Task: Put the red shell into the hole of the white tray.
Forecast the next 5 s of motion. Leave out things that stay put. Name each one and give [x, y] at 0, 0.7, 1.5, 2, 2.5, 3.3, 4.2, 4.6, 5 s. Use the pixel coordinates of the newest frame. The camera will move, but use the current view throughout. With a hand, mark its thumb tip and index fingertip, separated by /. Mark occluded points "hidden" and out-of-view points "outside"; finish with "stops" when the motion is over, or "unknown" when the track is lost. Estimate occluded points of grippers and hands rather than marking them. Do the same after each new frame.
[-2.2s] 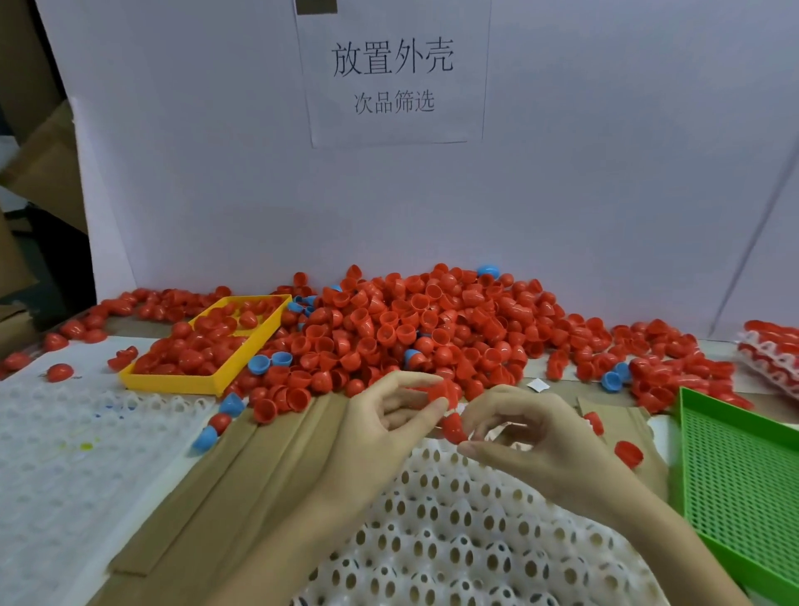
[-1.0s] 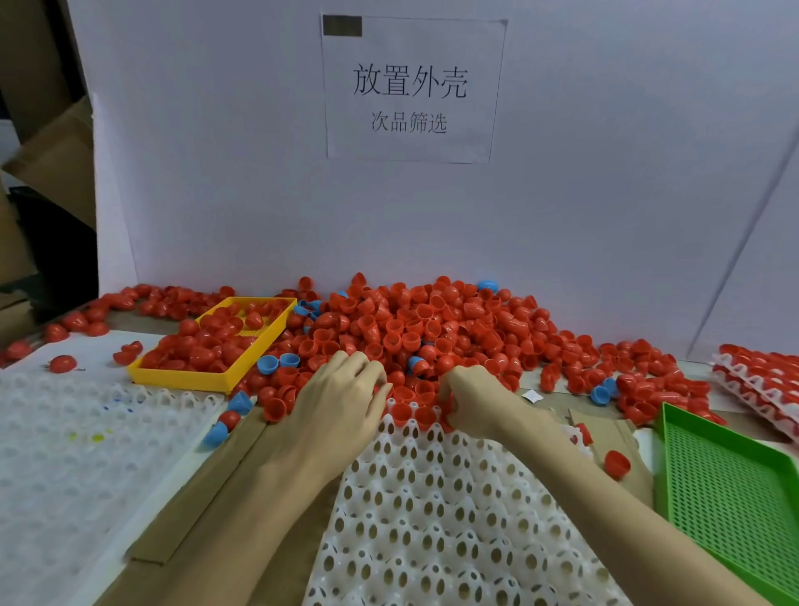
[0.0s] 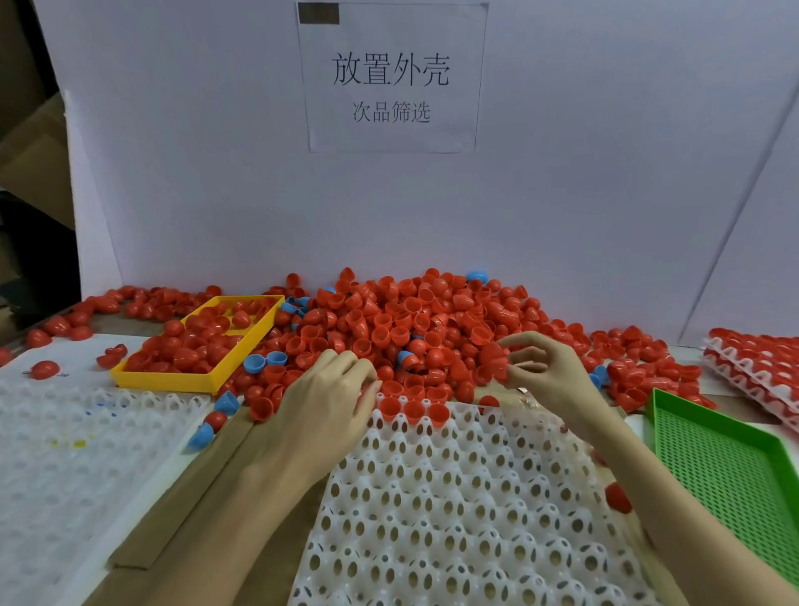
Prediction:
red plastic shell: [494, 364] [477, 391] [481, 384] [487, 395] [490, 404] [502, 400] [492, 411] stops
red plastic shell: [487, 372] [455, 429] [230, 325] hidden hidden hidden hidden hidden hidden
red plastic shell: [498, 370] [488, 416] [499, 408] [487, 415] [453, 424] [453, 435] [440, 421] [234, 332] hidden
left hand: [375, 383]/[373, 385] [473, 442]/[458, 411] [251, 320]/[229, 312] [483, 426]/[470, 416] [453, 429]/[455, 402] [359, 365]/[366, 358] [452, 423]/[450, 412] [274, 363]/[257, 358] [378, 387]/[372, 395]
right hand: [497, 371]/[497, 348] [477, 414]/[461, 389] [493, 412]/[474, 395] [482, 415]/[467, 408] [478, 414]/[474, 406] [495, 402]/[495, 386] [497, 417]/[490, 402] stops

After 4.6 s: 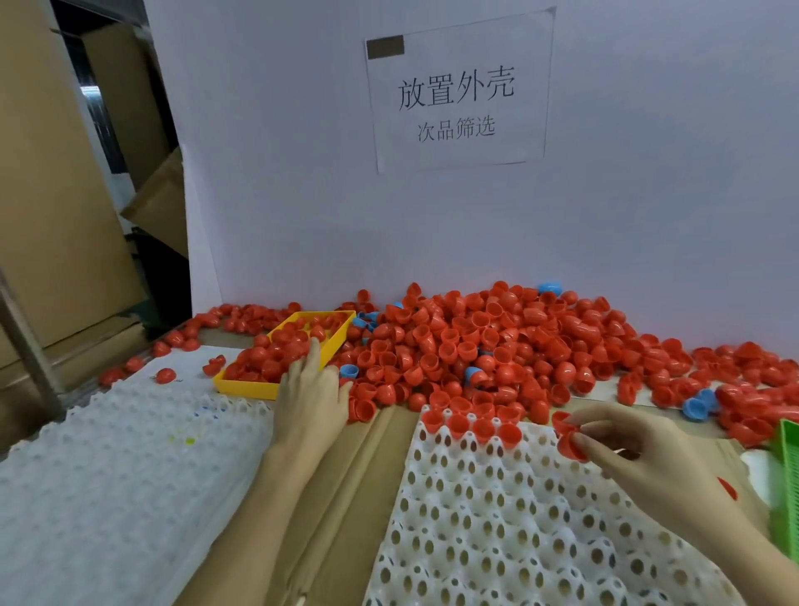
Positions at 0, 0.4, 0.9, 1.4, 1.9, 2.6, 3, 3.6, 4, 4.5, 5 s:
red plastic shell: [569, 439] [573, 435] [538, 428] stops
red plastic shell: hidden hidden hidden hidden hidden [563, 395] [566, 388] [572, 383] [571, 404] [393, 347] [264, 339]
left hand: [347, 376]/[332, 370] [446, 403]/[440, 412] [482, 434]/[479, 427] [487, 447]/[484, 448] [486, 442]/[481, 447] [479, 444]/[476, 450] [483, 445]/[480, 459] [483, 419]/[472, 450] [503, 430]/[507, 406] [404, 365]/[398, 338] [294, 367]/[263, 358]
right hand: [574, 442]/[567, 429] [574, 438]/[568, 427] [542, 430]/[534, 417] [530, 431]/[525, 422] [564, 420]/[546, 411] [580, 409]/[551, 390] [577, 390]/[563, 391] [594, 383]/[569, 380] [568, 399]/[559, 399] [595, 400]/[578, 404] [708, 468]/[657, 430]

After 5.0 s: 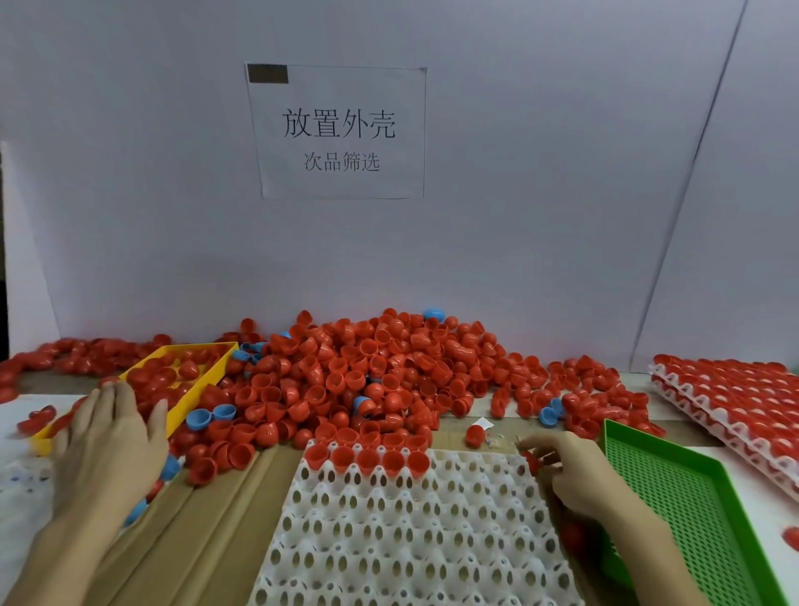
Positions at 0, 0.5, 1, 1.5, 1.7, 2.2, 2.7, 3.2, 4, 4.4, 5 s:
red plastic shell: [532, 461] [494, 419] [400, 472] [127, 383] hidden hidden hidden hidden hidden hidden hidden
red plastic shell: hidden hidden hidden hidden hidden [421, 414] [410, 420] [407, 460] [441, 456] stops
left hand: [151, 415]/[108, 406] [343, 443]/[354, 410] [413, 492]/[419, 452] [167, 424]/[127, 392] [236, 410]/[223, 385] [330, 457]/[329, 455] [369, 451]/[371, 410] [414, 486]/[419, 431] [334, 454]/[334, 444] [344, 458]/[343, 451] [346, 455]/[345, 459]
right hand: [555, 469]/[519, 440] [486, 437]/[488, 416] [405, 470]/[406, 478] [574, 444]/[537, 431] [567, 444]/[528, 425] [423, 417]/[416, 406] [404, 432]/[412, 402] [420, 458]/[421, 432] [445, 454]/[436, 450] [448, 429]/[444, 424] [454, 414]/[444, 410]

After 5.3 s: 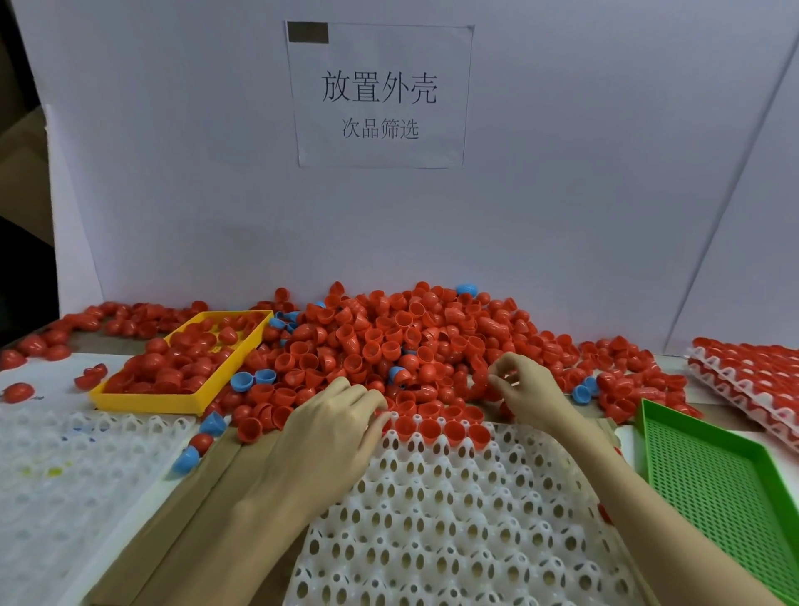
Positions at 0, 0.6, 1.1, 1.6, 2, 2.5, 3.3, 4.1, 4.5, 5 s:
red plastic shell: [481, 381] [506, 456] [506, 456] [506, 456] [507, 454] [516, 399] [507, 431] [495, 428] stops
red plastic shell: [472, 385] [469, 421] [441, 411] [410, 394] [416, 399] [437, 419] [402, 413] hidden hidden hidden
red plastic shell: [479, 370] [473, 385] [478, 381] hidden hidden hidden hidden hidden hidden hidden
red plastic shell: hidden hidden hidden hidden hidden hidden hidden [492, 388] [482, 377] [469, 410]
left hand: [387, 418]/[386, 418] [473, 444]/[461, 396] [426, 413]/[435, 407] [399, 398]/[407, 400] [406, 403]/[412, 407] [426, 412]/[439, 416] [393, 402]/[408, 401] [382, 398]/[402, 403] [384, 397]/[402, 405] [449, 439]/[449, 417]
right hand: [493, 377]/[492, 377] [497, 406]/[486, 409] [501, 399]/[473, 398] [525, 400]/[515, 379] [507, 448]/[499, 445] [516, 404]/[511, 389] [505, 420]/[497, 416] [515, 383]/[494, 374] [497, 379]/[490, 375] [481, 418]/[480, 420]

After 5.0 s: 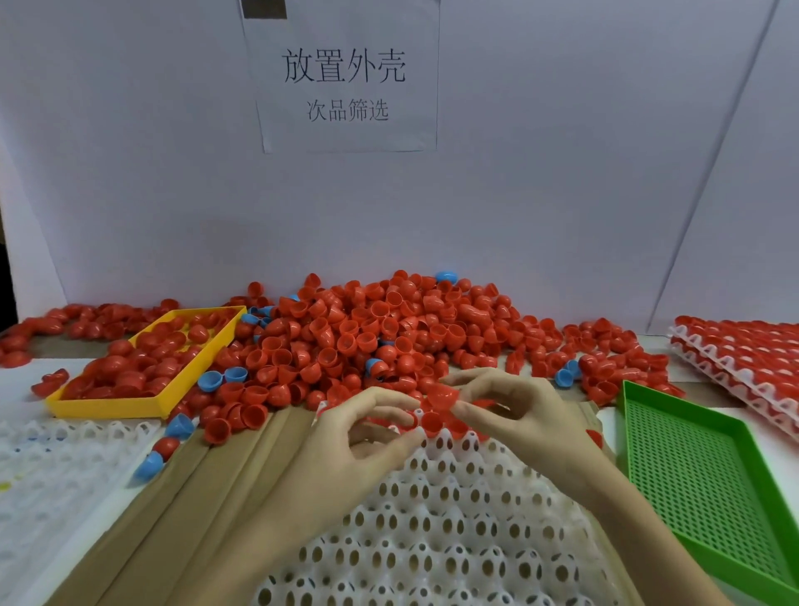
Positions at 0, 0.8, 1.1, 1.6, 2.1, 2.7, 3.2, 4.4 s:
red plastic shell: [441, 401] [420, 420] [423, 420] [518, 406] [506, 424] [489, 424] stops
red plastic shell: hidden hidden hidden hidden hidden [409, 344] [431, 344] [382, 403]
left hand: [418, 432]/[419, 410] [419, 416]/[449, 422] [411, 416]/[449, 426] [370, 380]/[398, 402] [352, 369]/[379, 398] [314, 362]/[341, 390] [343, 376]/[364, 400] [394, 419]/[404, 381]
right hand: [452, 409]/[451, 411] [426, 435]/[424, 395] [428, 429]/[423, 412] [522, 411]/[512, 395] [494, 419]/[491, 413] [403, 372]/[394, 333] [423, 364]/[427, 328] [485, 367]/[492, 320]

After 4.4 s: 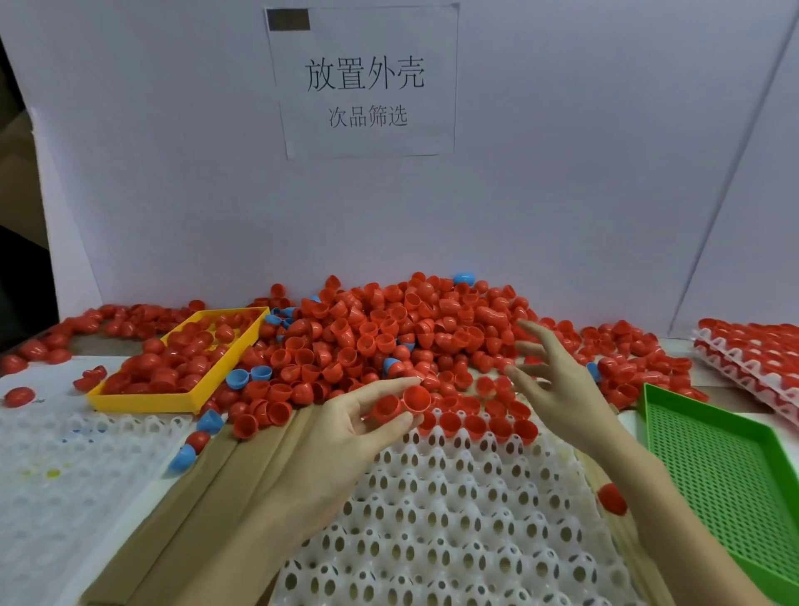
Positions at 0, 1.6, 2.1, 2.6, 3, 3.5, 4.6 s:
red plastic shell: [402, 402] [548, 425] [548, 425] hidden hidden hidden hidden
red plastic shell: hidden hidden [477, 381] [451, 369] [426, 413] [347, 431] [341, 444]
left hand: [416, 417]/[426, 381] [341, 417]/[333, 407] unknown
right hand: [504, 369]/[511, 322] [557, 395]/[550, 391] [479, 384]/[469, 382] [453, 380]/[446, 365] [438, 430]/[431, 417] [474, 391]/[457, 381] [438, 375]/[410, 362]

